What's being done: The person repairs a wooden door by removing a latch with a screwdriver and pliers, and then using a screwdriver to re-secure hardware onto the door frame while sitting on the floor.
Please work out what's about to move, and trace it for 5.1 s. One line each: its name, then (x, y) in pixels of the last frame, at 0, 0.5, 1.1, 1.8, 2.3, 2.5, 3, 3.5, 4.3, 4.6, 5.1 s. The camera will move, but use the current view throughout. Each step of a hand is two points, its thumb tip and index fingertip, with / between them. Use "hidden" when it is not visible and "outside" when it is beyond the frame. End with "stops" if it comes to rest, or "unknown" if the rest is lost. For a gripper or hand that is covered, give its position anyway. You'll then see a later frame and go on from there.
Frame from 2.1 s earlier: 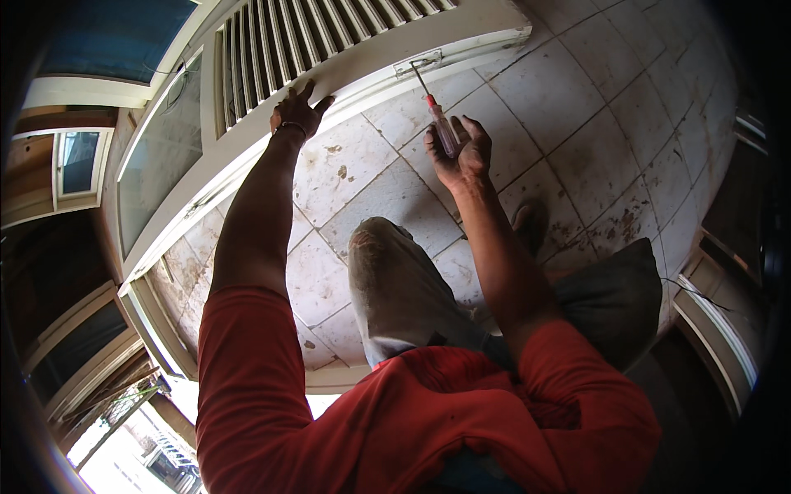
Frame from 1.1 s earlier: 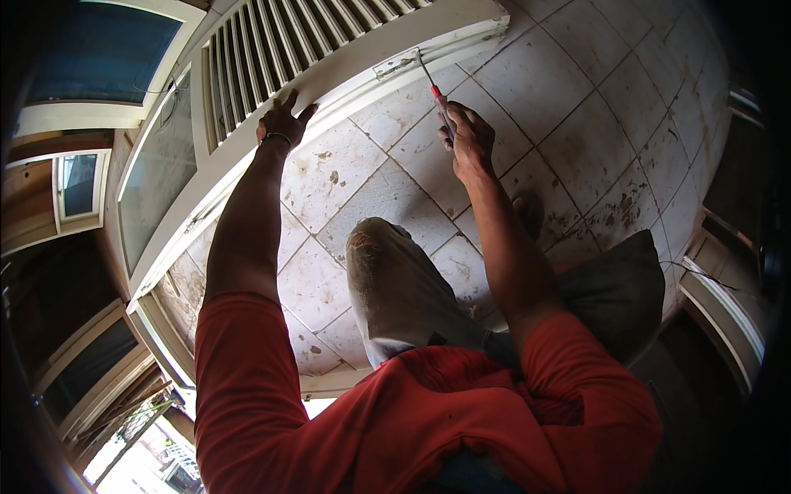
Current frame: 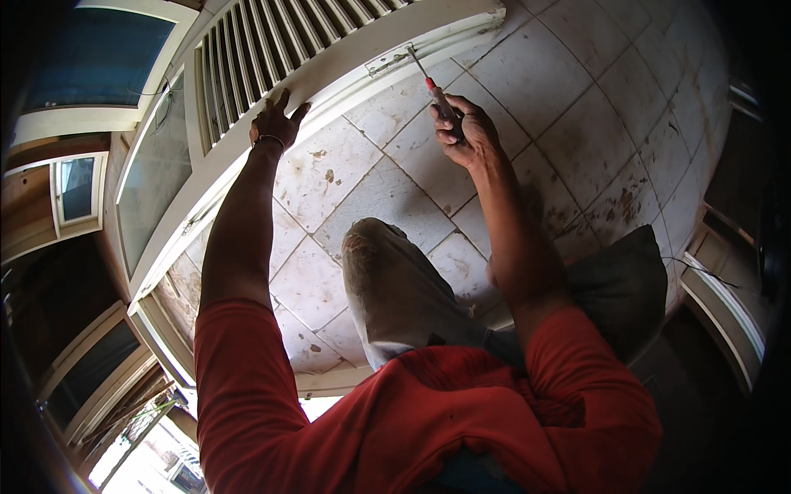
red-collared screwdriver: (434, 90) (466, 55) (473, 85) (380, 167) (331, 216) (365, 239) (378, 246) (365, 275) stops
dark metal pincer pliers: hidden hidden hidden (351, 388) (351, 388) (351, 388) (357, 405) (227, 367) (423, 107) (390, 108) (433, 81)
left hand: (309, 105)/(286, 88) (313, 106)/(290, 87) (309, 108)/(289, 98) (429, 384)/(433, 378) (388, 380)/(391, 388) (369, 384)/(367, 395) (369, 389)/(375, 388) (256, 361)/(251, 346) (332, 287)/(313, 262) (331, 285)/(318, 267) (327, 280)/(320, 269)
right hand: (448, 93)/(437, 97) (478, 62)/(480, 57) (490, 89)/(484, 74) (460, 104)/(458, 92) (353, 209)/(344, 197) (384, 242)/(376, 226) (392, 246)/(380, 222) (280, 364)/(225, 348) (442, 118)/(430, 105) (419, 105)/(409, 103) (435, 94)/(435, 93)

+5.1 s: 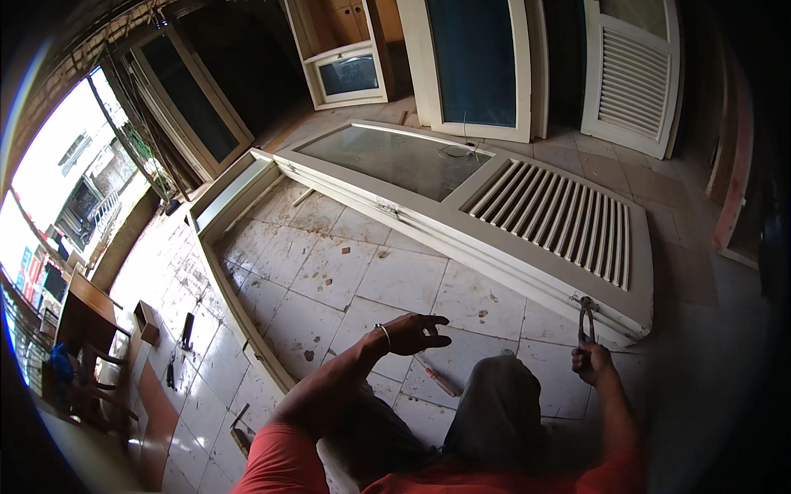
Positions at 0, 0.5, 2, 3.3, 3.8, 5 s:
dark metal pincer pliers: (586, 331) (558, 318) (557, 326) (586, 319) (575, 348) (599, 335)
left hand: (447, 340)/(440, 333) (449, 339)/(447, 317) (419, 334)/(420, 313) (399, 329)/(399, 311) (418, 337)/(418, 320) (406, 343)/(407, 324)
right hand: (579, 338)/(579, 338) (543, 320)/(542, 322) (558, 331)/(558, 321) (597, 341)/(599, 329) (573, 357)/(574, 346) (584, 358)/(588, 345)

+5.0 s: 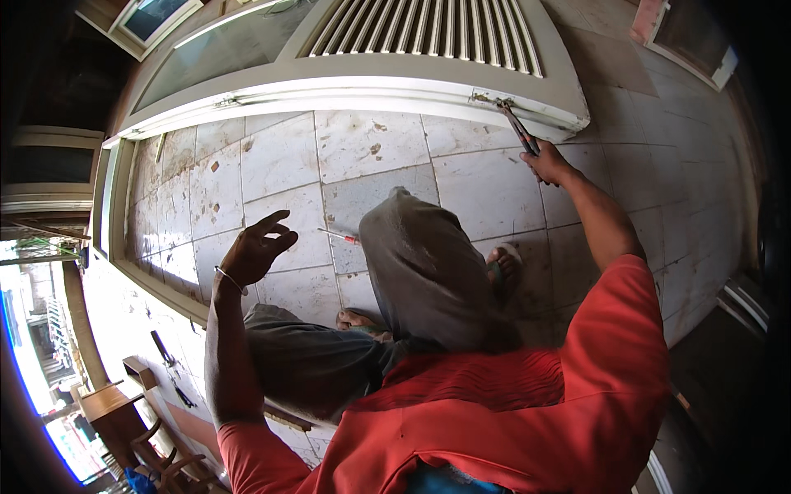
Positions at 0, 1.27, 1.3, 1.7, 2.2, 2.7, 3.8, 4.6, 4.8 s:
red-collared screwdriver: (347, 238) (347, 238) (347, 238) (347, 238) (347, 238) (347, 238) (347, 238) (353, 258) (366, 227)
dark metal pincer pliers: (520, 131) (504, 141) (503, 140) (505, 138) (493, 203) (505, 166) (509, 142) (448, 164) (433, 169)
left hand: (288, 239)/(282, 216) (288, 231)/(282, 209) (288, 232)/(283, 209) (292, 234)/(286, 207) (291, 233)/(286, 207) (290, 232)/(284, 208) (301, 239)/(295, 214) (289, 230)/(274, 213) (284, 222)/(273, 202)
right hand: (514, 161)/(513, 145) (502, 144)/(496, 129) (502, 141)/(496, 126) (500, 130)/(494, 122) (489, 206)/(487, 192) (507, 185)/(507, 161) (506, 146)/(503, 132) (387, 225)/(382, 206) (402, 214)/(398, 196)

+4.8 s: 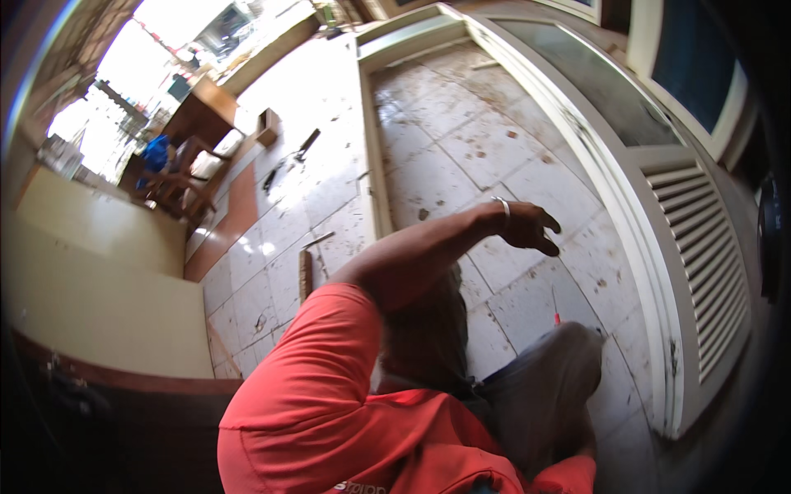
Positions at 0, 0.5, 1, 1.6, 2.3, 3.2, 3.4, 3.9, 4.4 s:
red-collared screwdriver: (557, 317) (689, 404) (696, 386) (699, 363) (694, 363) (699, 350) (688, 358) hidden hidden
dark metal pincer pliers: (636, 357) (616, 335) stops
left hand: (559, 256)/(559, 231) (558, 259)/(570, 241) (556, 254)/(565, 232) (560, 259)/(571, 238) (560, 259)/(568, 237) (560, 257)/(572, 235) (564, 270)/(575, 246) (570, 280)/(586, 256) (551, 260)/(561, 240)
right hand: (568, 337)/(579, 326) (665, 413)/(679, 405) (683, 400)/(689, 389) (698, 371)/(700, 369) (698, 364)/(703, 361) (696, 368)/(699, 366) (668, 394)/(677, 384) (704, 356)/(706, 357) (691, 353)/(689, 356)

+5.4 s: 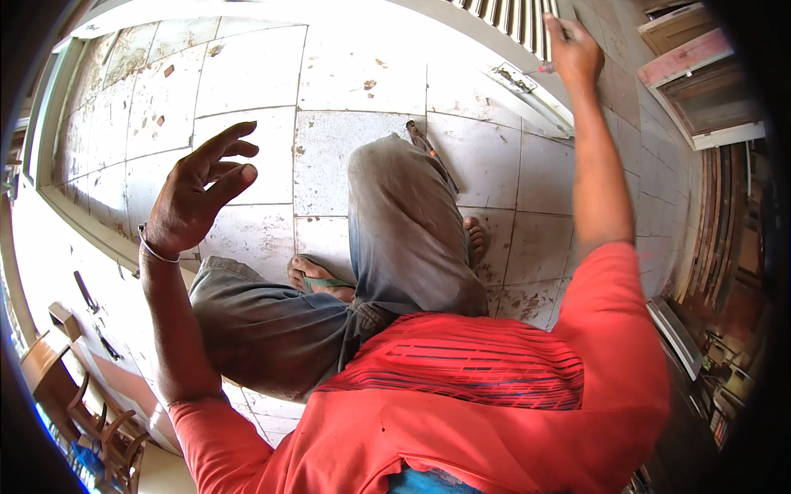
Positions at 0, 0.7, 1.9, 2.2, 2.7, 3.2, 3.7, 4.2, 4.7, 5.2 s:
red-collared screwdriver: (546, 67) (548, 48) (548, 66) (552, 66) (545, 47) (552, 50) (547, 84) (546, 54) (558, 77) (554, 74)
left hand: (258, 166)/(252, 127) (251, 175)/(243, 145) (294, 160)/(279, 138) (289, 149)/(273, 121) (269, 151)/(256, 126) (272, 149)/(260, 129) (266, 147)/(255, 127) (270, 148)/(255, 124) (265, 147)/(253, 126) (272, 147)/(259, 126)
right hand: (555, 24)/(559, 38) outside/(562, 5) (582, 27)/(570, 36) (583, 39)/(572, 50) (577, 4)/(559, 15) (582, 8)/(566, 19) (576, 53)/(563, 68) (570, 8)/(558, 26) (599, 60)/(580, 69) (580, 48)/(564, 56)

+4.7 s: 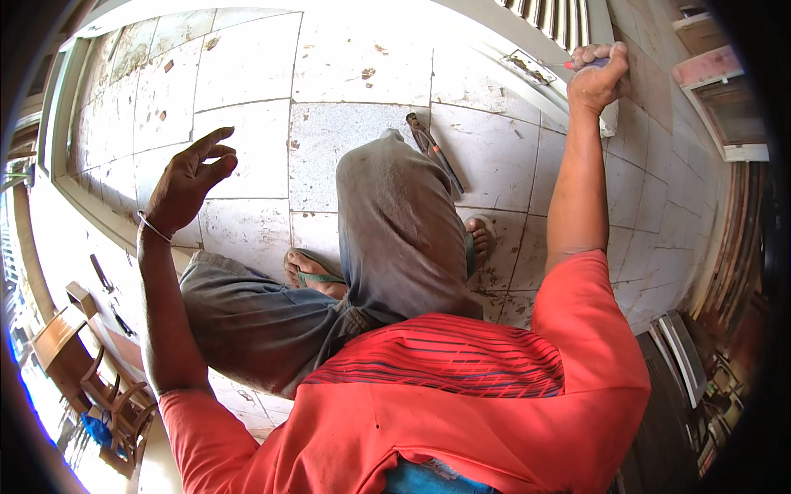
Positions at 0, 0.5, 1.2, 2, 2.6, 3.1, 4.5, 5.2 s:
red-collared screwdriver: (571, 65) (568, 62) (557, 46) (557, 81) (574, 75) (531, 161) (510, 125) (524, 139)
left hand: (234, 159)/(229, 132) (242, 156)/(236, 131) (237, 165)/(230, 136) (219, 167)/(214, 134) (224, 154)/(220, 122) (230, 154)/(224, 125) (224, 160)/(220, 126) (297, 118)/(289, 95)
right hand: (622, 49)/(598, 58) (599, 32)/(580, 41) (591, 16)/(577, 33) (592, 57)/(577, 70) (609, 38)/(601, 54) (577, 125)/(560, 140) (541, 92)/(541, 94) (536, 100)/(533, 87)

